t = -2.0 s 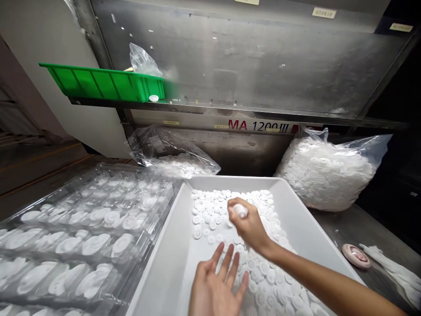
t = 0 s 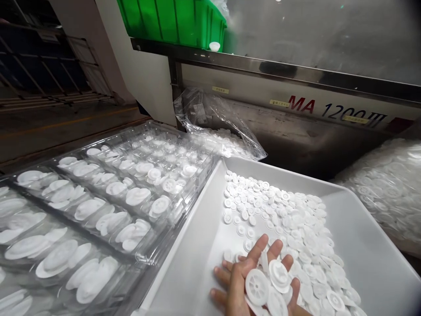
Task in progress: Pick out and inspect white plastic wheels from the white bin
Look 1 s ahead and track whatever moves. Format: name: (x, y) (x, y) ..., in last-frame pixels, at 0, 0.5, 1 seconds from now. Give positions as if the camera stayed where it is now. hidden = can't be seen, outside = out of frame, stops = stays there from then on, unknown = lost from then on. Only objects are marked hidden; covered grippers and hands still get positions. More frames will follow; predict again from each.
handful of white plastic wheels: (268, 285) (273, 291) (271, 299)

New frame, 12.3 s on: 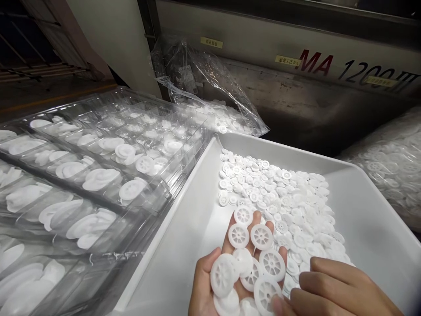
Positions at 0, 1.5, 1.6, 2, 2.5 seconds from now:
handful of white plastic wheels: hidden (250, 270) (251, 270) (262, 275) (260, 283)

